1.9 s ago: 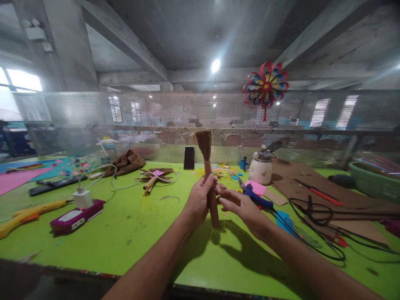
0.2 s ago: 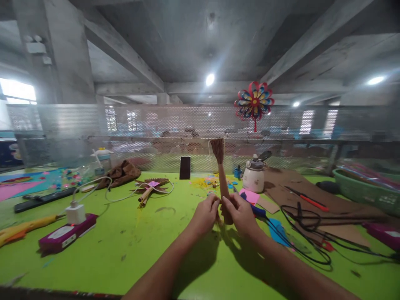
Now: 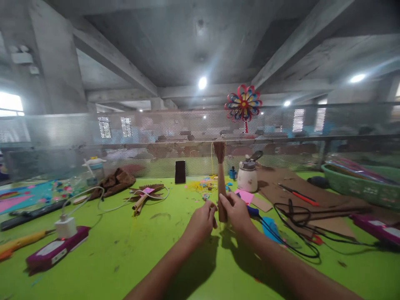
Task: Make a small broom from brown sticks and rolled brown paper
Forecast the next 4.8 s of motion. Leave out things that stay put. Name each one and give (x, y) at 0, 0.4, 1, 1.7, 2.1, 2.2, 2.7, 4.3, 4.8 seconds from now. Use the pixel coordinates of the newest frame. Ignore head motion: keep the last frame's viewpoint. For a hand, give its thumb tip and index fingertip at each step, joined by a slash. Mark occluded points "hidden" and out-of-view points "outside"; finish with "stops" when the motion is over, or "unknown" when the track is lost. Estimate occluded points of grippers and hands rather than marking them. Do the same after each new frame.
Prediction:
small broom with brown paper handle: (221, 181) (219, 182) (205, 202) (172, 230) (172, 240) (176, 241) (175, 245) (169, 243) (169, 243)
left hand: (217, 207)/(217, 216) (228, 225)/(231, 236) (204, 203)/(210, 191) (199, 236)/(199, 239) (195, 243)/(196, 244) (195, 245)/(195, 246) (195, 248)/(194, 248) unknown
right hand: (219, 195)/(222, 202) (223, 191)/(225, 199) (214, 209)/(217, 214) (209, 233)/(215, 237) (211, 246)/(214, 244) (215, 246)/(218, 243) (244, 218)/(248, 221) (235, 201)/(234, 207) (235, 200)/(233, 205)

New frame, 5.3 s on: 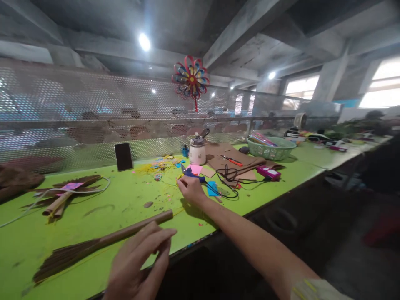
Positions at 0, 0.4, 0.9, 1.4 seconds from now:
left hand: (155, 264)/(164, 245) (196, 220)/(203, 223) (197, 219)/(204, 223) (198, 226)/(203, 231)
right hand: (179, 182)/(180, 190) (176, 184)/(184, 194) (174, 185)/(182, 195) (171, 190)/(180, 200)

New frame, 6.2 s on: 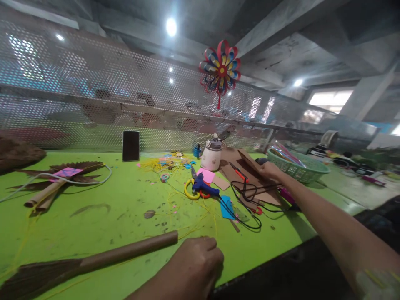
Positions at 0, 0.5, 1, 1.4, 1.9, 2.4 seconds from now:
large brown paper sheet: (253, 169) (250, 180) (217, 212) (216, 208) (173, 246) (175, 286)
left hand: (215, 265)/(214, 278) (216, 258)/(222, 260) (222, 246)/(209, 190) (186, 260)/(181, 214) outside/(120, 288) outside
right hand: (257, 172)/(259, 169) (249, 169)/(247, 172) (209, 207)/(214, 210) (174, 244)/(182, 249) outside outside

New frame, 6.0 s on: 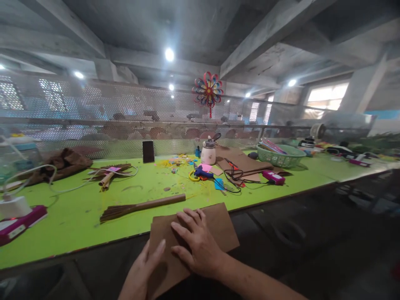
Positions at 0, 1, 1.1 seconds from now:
right hand: (176, 252)/(172, 226) (233, 222)/(232, 211) (229, 222)/(227, 211)

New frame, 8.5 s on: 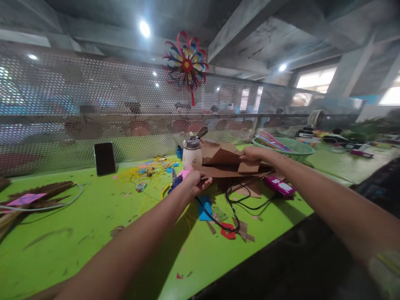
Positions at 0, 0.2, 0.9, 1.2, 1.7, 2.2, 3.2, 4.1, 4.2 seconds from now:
large brown paper sheet: (220, 176) (227, 174) (233, 175) stops
small folded brown paper piece: (248, 167) (250, 168) (170, 219) (129, 214) (122, 221) (132, 218) (129, 227) (132, 240) (130, 240)
right hand: (240, 159)/(243, 162) (241, 163)/(242, 164) (158, 196)/(157, 194) (141, 193)/(140, 192) (122, 240)/(124, 203) (141, 212)/(143, 208) (137, 227)/(139, 217) (145, 226)/(144, 226) (147, 227)/(146, 230)

